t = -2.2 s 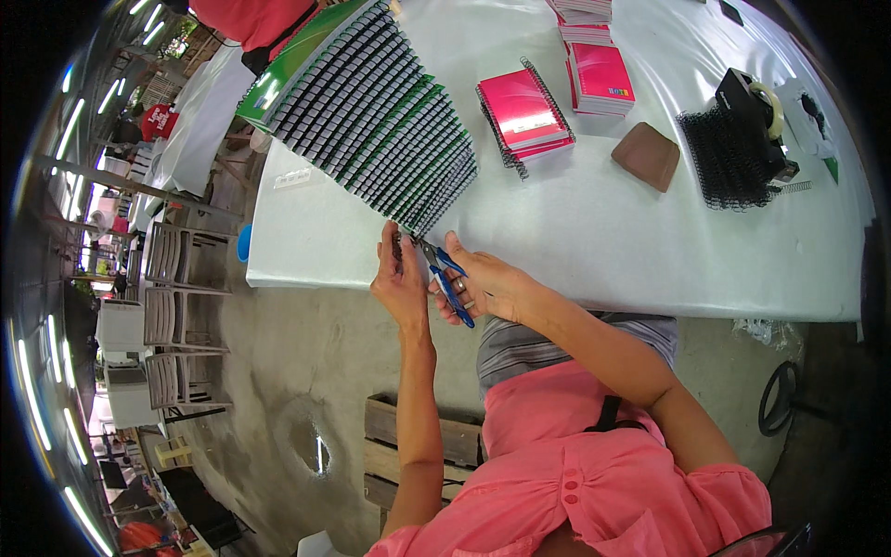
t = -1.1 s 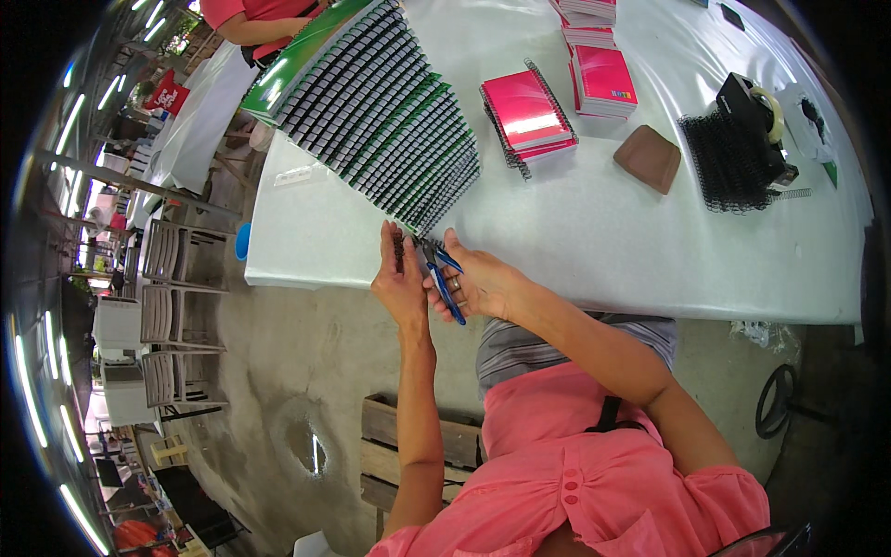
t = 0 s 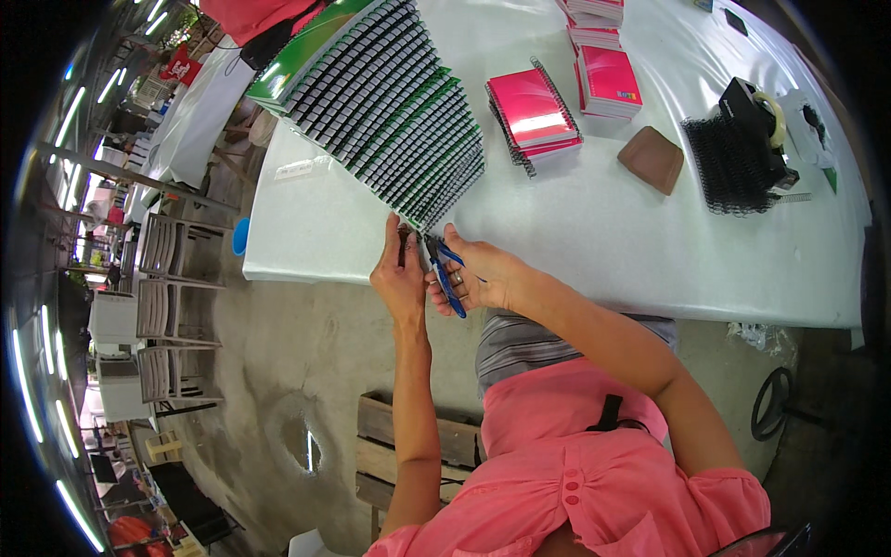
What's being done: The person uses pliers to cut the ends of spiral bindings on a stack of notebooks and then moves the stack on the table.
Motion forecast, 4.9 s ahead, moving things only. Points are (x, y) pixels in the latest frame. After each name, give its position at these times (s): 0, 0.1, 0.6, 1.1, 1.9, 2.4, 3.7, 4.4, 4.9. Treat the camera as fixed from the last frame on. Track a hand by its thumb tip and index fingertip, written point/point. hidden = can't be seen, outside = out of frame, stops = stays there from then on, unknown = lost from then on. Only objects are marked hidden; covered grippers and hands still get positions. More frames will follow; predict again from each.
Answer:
blue-handled cutting pliers: (440, 262) (440, 261) (440, 258) (523, 199) (549, 205) (549, 205) (549, 205) (541, 219) (552, 201)
bunch of black spiral wire offcuts: (402, 246) (402, 246) (407, 245) (407, 251) (459, 258) (677, 221) hidden hidden hidden
left hand: (409, 238)/(392, 217) (410, 238)/(395, 217) (413, 239)/(399, 219) (413, 246)/(399, 222) (464, 266)/(446, 241) (663, 342)/(698, 316) (546, 245)/(545, 156) outside (351, 18)/(357, 0)
right hand: (448, 224)/(431, 278) (447, 224)/(431, 278) (446, 224)/(432, 272) (505, 231)/(534, 216) (470, 266)/(456, 250) (717, 210)/(692, 204) (574, 232)/(590, 207) (548, 245)/(545, 212) (563, 228)/(559, 198)

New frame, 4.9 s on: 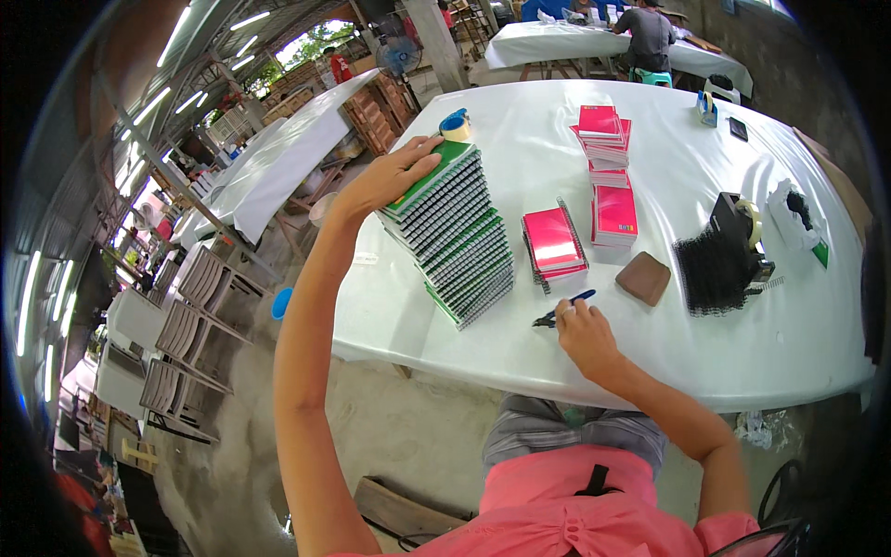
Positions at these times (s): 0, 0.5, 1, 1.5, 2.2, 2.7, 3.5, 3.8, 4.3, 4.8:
blue-handled cutting pliers: (558, 313) (513, 295) (437, 238) (436, 237) (438, 235) (434, 247) (441, 256) stops
right hand: (566, 337)/(565, 312) (519, 320)/(530, 287) (430, 258)/(451, 223) (434, 254)/(453, 223) (429, 252)/(448, 246) (432, 264)/(454, 233) (437, 272)/(458, 244) (437, 273)/(455, 241) (431, 267)/(444, 288) (438, 275)/(455, 248)

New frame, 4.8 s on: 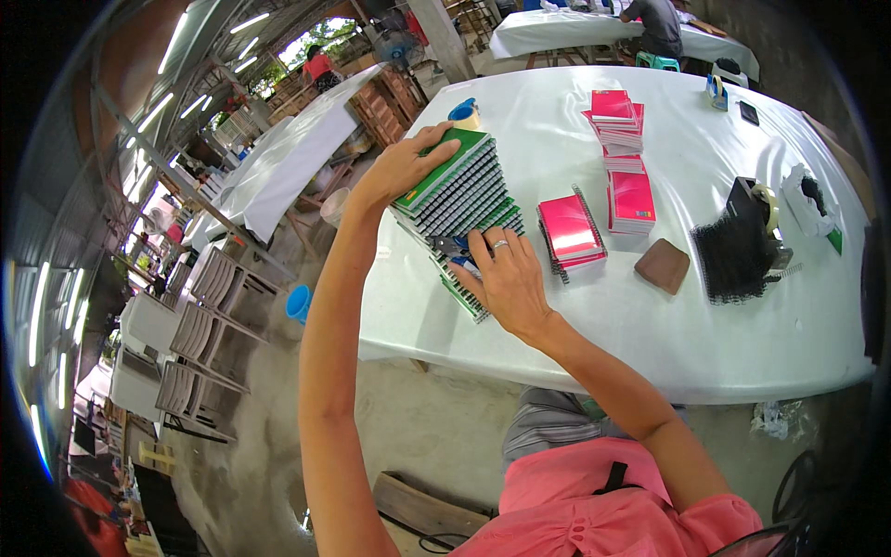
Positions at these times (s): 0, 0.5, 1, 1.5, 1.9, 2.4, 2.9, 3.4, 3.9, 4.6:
blue-handled cutting pliers: (458, 252) (463, 261) (465, 261) (465, 262) (470, 262) (470, 268) (478, 272) (469, 270) (477, 279) (480, 288)
right hand: (457, 266)/(474, 238) (460, 278)/(482, 249) (460, 268)/(479, 288) (464, 275)/(481, 249) (461, 290)/(481, 287) (467, 282)/(483, 252) (470, 286)/(491, 261) (467, 285)/(485, 259) (475, 292)/(492, 263) (469, 284)/(487, 294)

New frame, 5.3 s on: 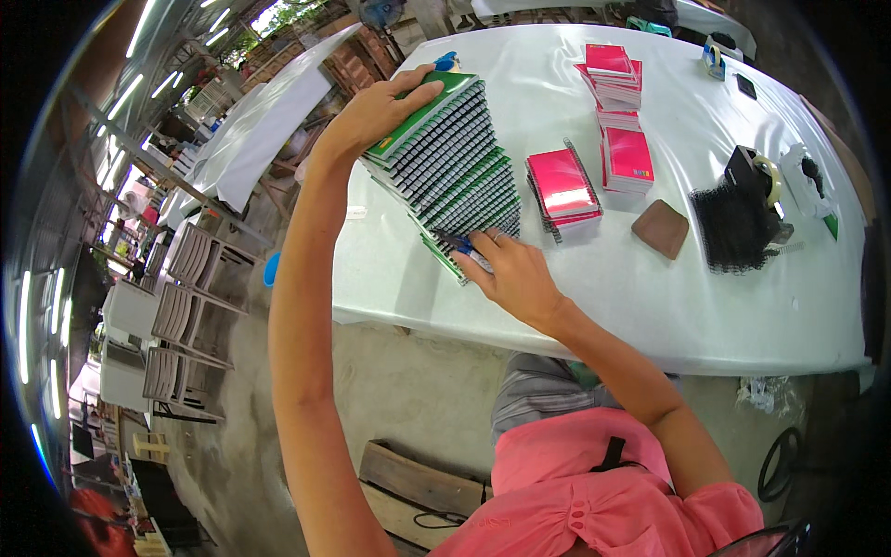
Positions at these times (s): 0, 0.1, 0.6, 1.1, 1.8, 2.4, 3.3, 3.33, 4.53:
blue-handled cutting pliers: (464, 246) (454, 245) (467, 247) (472, 253) (475, 254) (467, 258) (470, 262) stops
left hand: (441, 89)/(428, 72) (437, 89)/(424, 73) (437, 89)/(430, 70) (438, 88)/(429, 70) (437, 88)/(426, 72) (435, 90)/(424, 72) (434, 88)/(429, 71) (435, 88)/(430, 71) (420, 102)/(442, 83)
right hand: (460, 263)/(474, 241) (457, 267)/(470, 257) (464, 263)/(479, 231) (464, 269)/(484, 242) (466, 268)/(487, 245) (468, 271)/(481, 240) (470, 276)/(484, 244) stops

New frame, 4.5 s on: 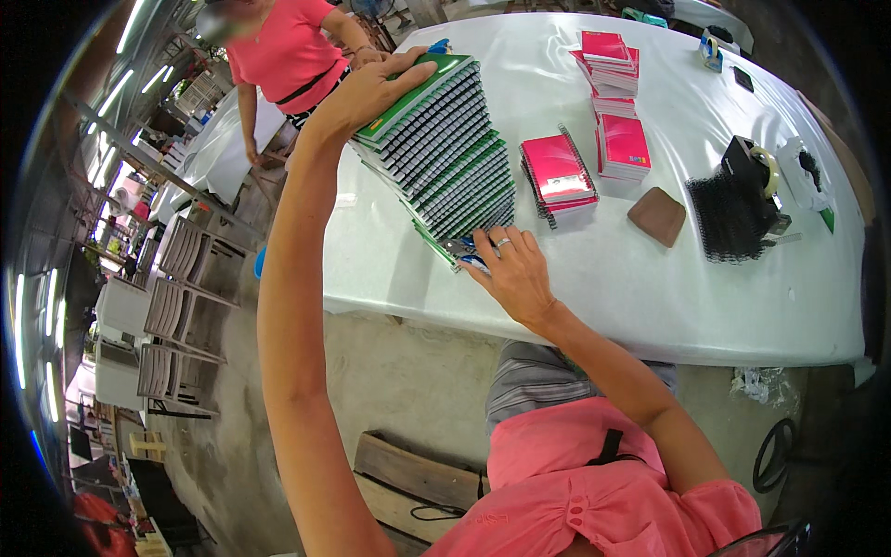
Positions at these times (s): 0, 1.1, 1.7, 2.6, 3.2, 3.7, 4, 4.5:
blue-handled cutting pliers: (469, 252) (475, 254) (475, 252) (479, 259) stops
left hand: (417, 84)/(439, 66) (430, 69)/(421, 54) stops
right hand: (470, 265)/(481, 236) (475, 269)/(487, 239) (473, 271)/(486, 244) (478, 273)/(490, 243) (479, 278)/(494, 249) (479, 275)/(493, 253) (481, 280)/(498, 266) (483, 275)/(495, 250)

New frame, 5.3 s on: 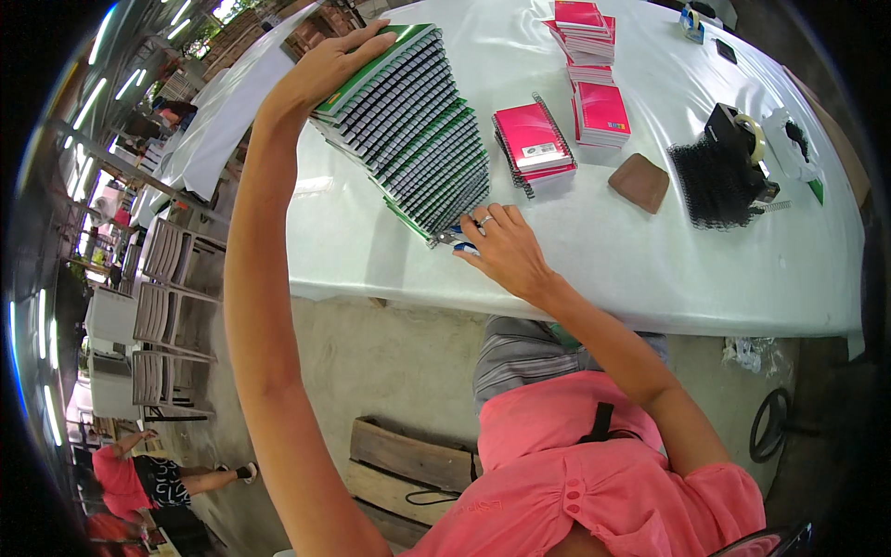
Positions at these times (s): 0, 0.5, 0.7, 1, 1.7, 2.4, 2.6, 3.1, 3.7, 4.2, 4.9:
right hand: (461, 253)/(465, 224) (460, 253)/(470, 230) (462, 260)/(472, 236) (463, 248)/(462, 217) (473, 242)/(463, 218) (453, 257)/(480, 263) (466, 258)/(483, 234) (468, 246)/(466, 223) (469, 255)/(480, 226) (464, 255)/(466, 228) (456, 265)/(482, 247)

